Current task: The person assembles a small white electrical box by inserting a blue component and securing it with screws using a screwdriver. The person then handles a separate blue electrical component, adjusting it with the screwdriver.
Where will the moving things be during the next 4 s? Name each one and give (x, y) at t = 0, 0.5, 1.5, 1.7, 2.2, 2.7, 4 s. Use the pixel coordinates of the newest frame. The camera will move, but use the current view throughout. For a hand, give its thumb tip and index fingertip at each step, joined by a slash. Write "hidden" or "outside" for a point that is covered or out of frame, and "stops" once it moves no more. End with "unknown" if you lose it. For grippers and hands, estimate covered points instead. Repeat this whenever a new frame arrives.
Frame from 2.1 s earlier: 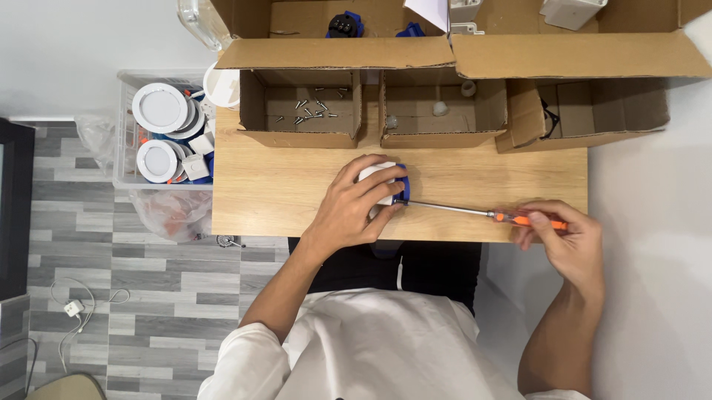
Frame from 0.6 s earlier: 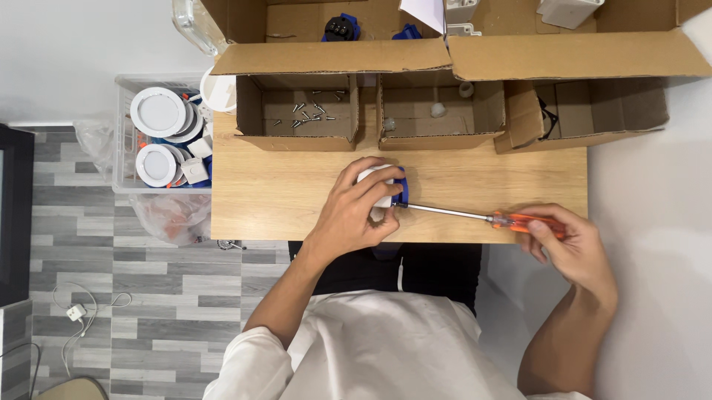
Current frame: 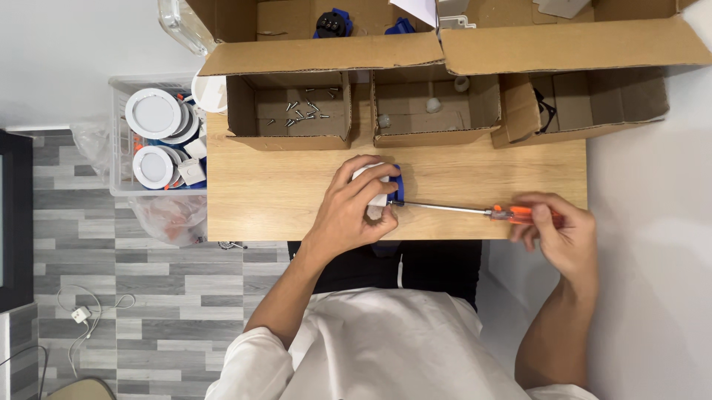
orange-handled screwdriver: (487, 212) (492, 207) (491, 200) (485, 205) (511, 181) (489, 180) (463, 177)
small metal screw: (393, 202) (394, 202) (398, 174) (391, 186) (354, 147) (309, 100) hidden
left hand: (384, 203)/(393, 191) (387, 203)/(395, 191) (397, 204)/(383, 162) (393, 196)/(387, 169) (352, 171)/(347, 168) (327, 105)/(300, 109) (380, 190)/(391, 165)
right hand: (535, 205)/(520, 202) (527, 225)/(543, 205) (541, 215)/(544, 213) (535, 217)/(537, 214) (563, 198)/(565, 200) (527, 191)/(538, 190) (391, 219)/(395, 160)

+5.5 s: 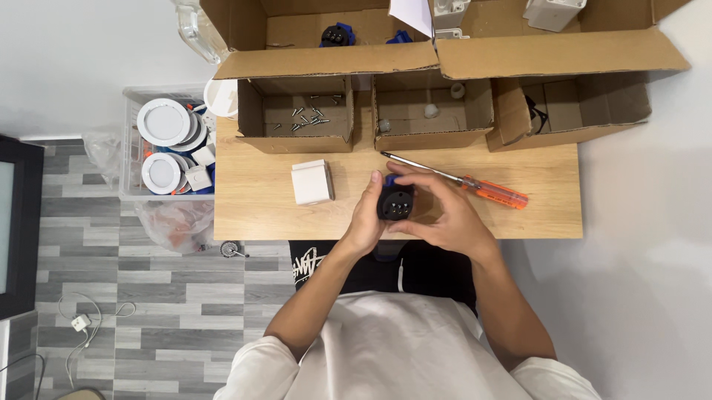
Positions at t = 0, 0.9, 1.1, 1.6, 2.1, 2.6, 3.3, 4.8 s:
orange-handled screwdriver: (456, 179) (456, 179) (456, 179) (456, 179) (456, 179) (456, 179) (458, 175) (443, 242)
blue lidded socket with black back: (396, 200) (399, 208) (392, 205) (385, 194) (391, 190) (392, 188) (399, 186) (399, 191)
black rubber gasket: hidden hidden (396, 225) (458, 192) (517, 141) (560, 111) (549, 92) (549, 92)
left hand: (376, 172)/(411, 184) (386, 186)/(408, 196) (376, 181)/(400, 190) (367, 172)/(391, 178) (370, 173)/(395, 173) (369, 173)/(394, 171) (369, 177)/(395, 168) (411, 207)/(408, 175)
right hand: (390, 224)/(394, 181) (408, 208)/(402, 208) (412, 226)/(404, 224) (490, 188)/(492, 184) (527, 155)/(527, 164) (566, 127)/(566, 130) (467, 188)/(476, 167) (461, 276)/(451, 247)

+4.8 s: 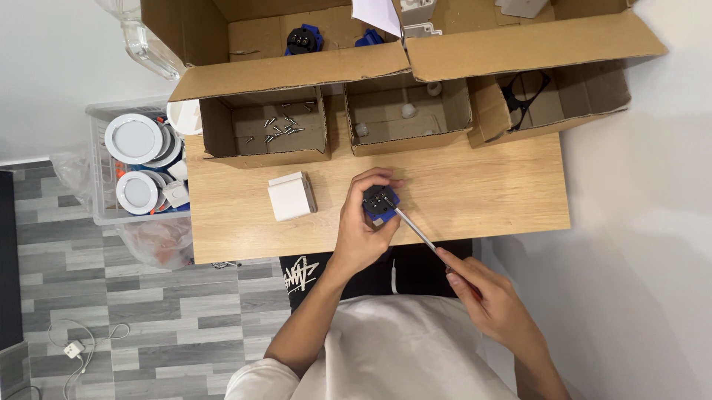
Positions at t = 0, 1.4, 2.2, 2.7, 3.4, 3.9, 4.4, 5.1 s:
orange-handled screwdriver: (432, 247) (428, 248) (423, 255) (426, 255) (422, 258) (419, 258) (471, 228) (452, 221)
left hand: (395, 215)/(389, 184) (395, 210)/(387, 183) (392, 211)/(390, 185) (395, 211)/(389, 184) (393, 211)/(390, 183) (392, 210)/(388, 185) (410, 218)/(389, 183) (398, 210)/(378, 177)
right hand: (453, 280)/(440, 250) (444, 279)/(433, 252) (438, 286)/(429, 256) (438, 285)/(430, 259) (436, 289)/(426, 259) (432, 288)/(423, 259) (478, 248)/(478, 232) (462, 238)/(451, 219)

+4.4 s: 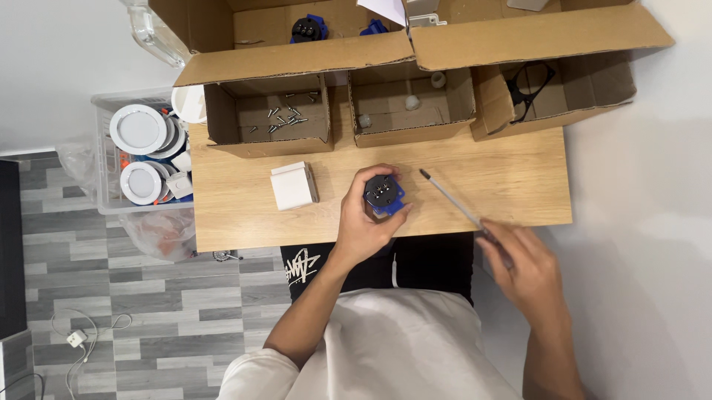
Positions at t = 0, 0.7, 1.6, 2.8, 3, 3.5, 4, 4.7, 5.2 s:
orange-handled screwdriver: (473, 219) (454, 211) (427, 240) (427, 236) (425, 241) (417, 243) (469, 219) (455, 173) (446, 168)
blue lidded socket with black back: (384, 193) (378, 190) (382, 192) (382, 194) (382, 195) (379, 194) (386, 196) (419, 147) (375, 56)
left hand: (412, 208)/(391, 172) (400, 200)/(381, 166) (396, 198)/(389, 174) (385, 204)/(389, 177) (383, 206)/(388, 178) (381, 207)/(386, 179) (409, 209)/(393, 173) (383, 120)/(457, 122) outside/(420, 22)
right hand: (479, 240)/(480, 223) (463, 229)/(453, 210) (441, 266)/(431, 238) (437, 263)/(432, 239) (437, 270)/(429, 241) (424, 272)/(421, 242) (472, 238)/(476, 226) (452, 180)/(453, 166) (480, 192)/(501, 135)

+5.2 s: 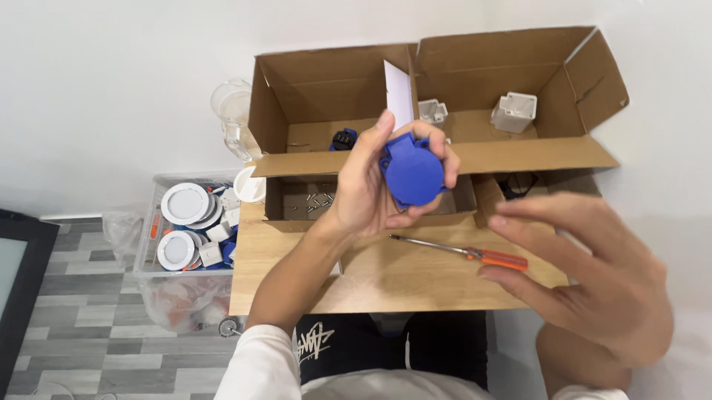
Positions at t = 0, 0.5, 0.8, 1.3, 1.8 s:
blue lidded socket with black back: (413, 172) (395, 184) (402, 194) (421, 199) (411, 185)
left hand: (392, 114)/(439, 157) (336, 119)/(430, 173) (333, 140)/(427, 186) (364, 159)/(448, 207) (362, 134)/(431, 164)
right hand: (482, 261)/(493, 222) (397, 223)/(403, 152) (405, 230)/(411, 162) (465, 132)/(460, 162) (455, 158)/(436, 154)

